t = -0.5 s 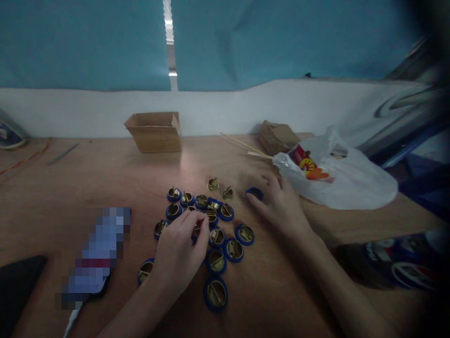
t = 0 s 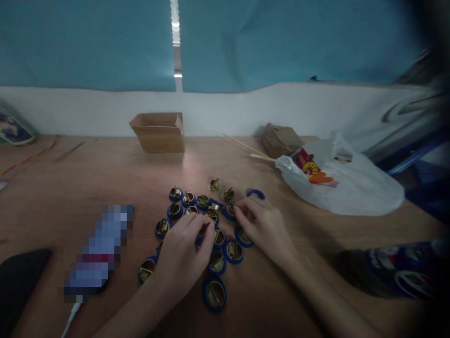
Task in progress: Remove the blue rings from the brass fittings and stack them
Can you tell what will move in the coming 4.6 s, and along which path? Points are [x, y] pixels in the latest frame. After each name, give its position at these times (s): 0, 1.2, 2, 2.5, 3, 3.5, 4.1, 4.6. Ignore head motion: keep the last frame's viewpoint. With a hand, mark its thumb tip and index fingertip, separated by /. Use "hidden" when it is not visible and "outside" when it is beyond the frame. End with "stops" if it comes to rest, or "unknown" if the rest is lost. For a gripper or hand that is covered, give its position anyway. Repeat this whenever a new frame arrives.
blue ring: [230, 213] [216, 218] [216, 223] [214, 221] [216, 226] [220, 233] [202, 217] hidden
brass fitting: [231, 209] [217, 227] [216, 233] [214, 229] [218, 220] [226, 224] [238, 203] [214, 224]
left hand: [210, 224]/[215, 230] [227, 241]/[227, 210] [231, 249]/[227, 212] [226, 241]/[225, 215] [215, 230]/[220, 204] [220, 230]/[215, 228] [212, 214]/[205, 211] [225, 224]/[228, 222]
right hand: [236, 206]/[236, 213] [229, 228]/[229, 214] [228, 225]/[227, 223] [227, 228]/[225, 230] [228, 227]/[225, 214] [226, 229]/[233, 231] [243, 200]/[247, 212] [218, 238]/[233, 243]

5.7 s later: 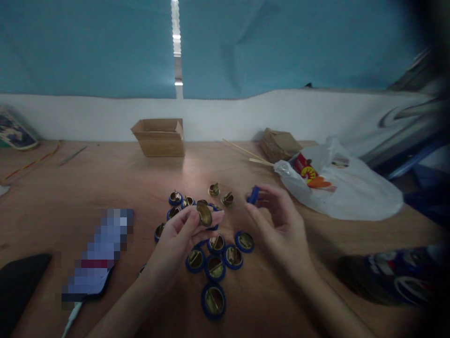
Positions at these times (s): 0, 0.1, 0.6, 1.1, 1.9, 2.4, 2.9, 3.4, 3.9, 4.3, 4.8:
blue ring: [254, 195] [265, 189] [256, 198] stops
brass fitting: [204, 215] [207, 217] [210, 221] [215, 223] [222, 232] [210, 220] [211, 224] [215, 228] [219, 234] [222, 237] [237, 216]
left hand: [201, 208]/[212, 213] [205, 211]/[213, 213] [215, 224]/[214, 209] [220, 230]/[218, 212] [231, 247]/[233, 225] [214, 222]/[213, 209] [219, 229]/[217, 214] [222, 233]/[221, 217] [223, 239]/[215, 216] [213, 244]/[223, 223] [222, 246]/[228, 221]
right hand: [247, 205]/[253, 187] [256, 197]/[261, 182] [252, 200]/[256, 193] [231, 233]/[226, 229] [229, 239]/[244, 256] [253, 196]/[249, 205] [243, 207]/[241, 210] [247, 206]/[243, 207] [238, 216]/[235, 216] [217, 249]/[220, 228] [236, 221]/[238, 210]

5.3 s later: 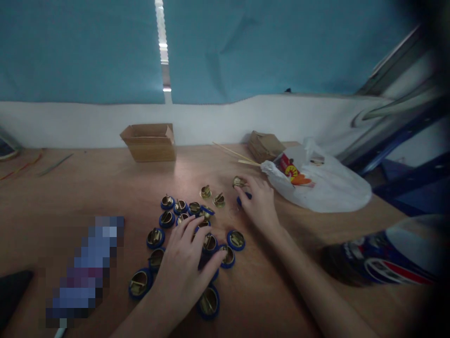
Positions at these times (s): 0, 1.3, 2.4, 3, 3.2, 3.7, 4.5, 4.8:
brass fitting: [238, 182] [226, 190] stops
blue ring: [207, 209] [209, 206] [199, 215] [201, 223] [202, 222] [206, 224] [204, 225] [198, 225]
brass fitting: [206, 214] [210, 210] [201, 223] [202, 228] [203, 227] [204, 218] [202, 216] [201, 213]
left hand: [218, 247]/[215, 232] [202, 231]/[207, 222] [205, 231]/[204, 211] [204, 233]/[206, 215] [202, 233]/[203, 213] [194, 226]/[199, 218] [195, 228]/[191, 224] [191, 225]/[192, 218]
right hand: [239, 187]/[239, 180] [214, 208]/[215, 215] [214, 226]/[212, 215] [216, 226]/[213, 221] [216, 225]/[212, 221] [213, 226]/[209, 223] [209, 227]/[212, 221] [210, 213]/[209, 209]

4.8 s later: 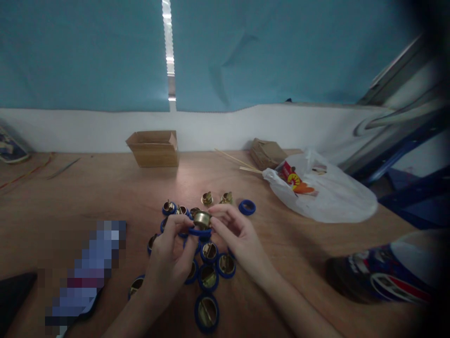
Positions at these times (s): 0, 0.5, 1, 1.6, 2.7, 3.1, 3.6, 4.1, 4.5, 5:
blue ring: [199, 232] [188, 241] hidden hidden hidden hidden [192, 235] [206, 229] [202, 223] [204, 227]
brass fitting: [202, 221] [223, 208] [200, 224] [204, 224] [232, 197] [217, 218] [212, 219] hidden hidden hidden
left hand: [192, 231]/[193, 225] [206, 233]/[198, 228] [197, 220]/[204, 230] [203, 230]/[205, 214] [199, 241]/[209, 229] [197, 242]/[207, 233] [202, 237]/[200, 221] [203, 243]/[207, 232] [198, 230]/[198, 229] [205, 228]/[200, 235]
right hand: [210, 220]/[210, 217] [231, 210]/[227, 212] [212, 233]/[207, 223] [214, 226]/[209, 218] [231, 202]/[231, 191] [217, 222]/[215, 215] [218, 213]/[213, 203] [211, 240]/[203, 217] [208, 228]/[203, 218] [204, 240]/[203, 219]

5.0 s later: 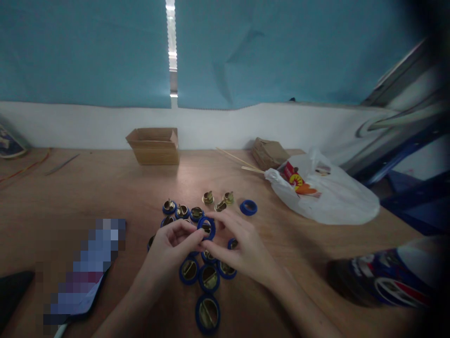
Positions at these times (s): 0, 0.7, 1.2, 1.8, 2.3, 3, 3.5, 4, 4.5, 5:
blue ring: [206, 228] [253, 202] [250, 206] stops
blue ring: [206, 232] [206, 232] [206, 232] [206, 232] [204, 232] [198, 219] [200, 221] [202, 222] [203, 222] [207, 225]
left hand: [207, 229]/[202, 236] [204, 241]/[211, 238] [197, 237]/[204, 228] [202, 234]/[208, 230] [201, 234]/[203, 226] [201, 223]/[204, 214] [205, 230]/[208, 217] [209, 239]/[211, 218] [207, 239]/[211, 216] [210, 244]/[215, 217]
right hand: [205, 241]/[204, 219] [254, 206]/[253, 204] [248, 203]/[250, 197] [223, 217]/[217, 214] [210, 226]/[204, 228] [209, 235]/[203, 230] [211, 227]/[209, 219] [210, 228]/[208, 221] [212, 225]/[208, 219] [216, 226]/[216, 226]

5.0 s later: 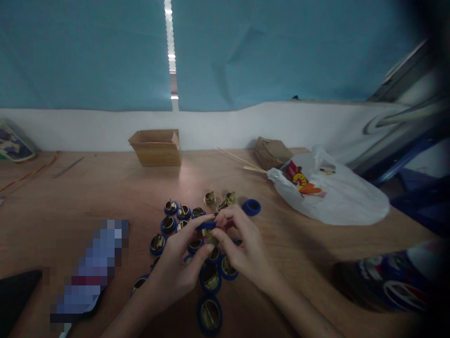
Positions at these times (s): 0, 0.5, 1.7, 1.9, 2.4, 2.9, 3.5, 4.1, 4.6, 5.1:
blue ring: [207, 225] [202, 228] [210, 237] [203, 235] [193, 238] hidden hidden hidden hidden hidden
brass fitting: [209, 235] [204, 236] [214, 231] [213, 227] [218, 216] [205, 230] [206, 232] [209, 235] [201, 231] [205, 239]
left hand: [211, 244]/[216, 218] [212, 246]/[213, 221] [206, 238]/[201, 232] [200, 228]/[195, 228] [209, 241]/[207, 230] [207, 228]/[213, 231] [206, 229]/[211, 242] [208, 237]/[219, 241] [196, 223]/[206, 236] [196, 228]/[213, 245]
right hand: [216, 227]/[216, 227] [214, 229]/[215, 235] [215, 222]/[223, 238] [216, 218]/[227, 233] [217, 219]/[230, 228] [203, 244]/[210, 254] [209, 240]/[215, 257] [212, 243]/[226, 259] [251, 195]/[243, 209] [240, 209]/[236, 215]

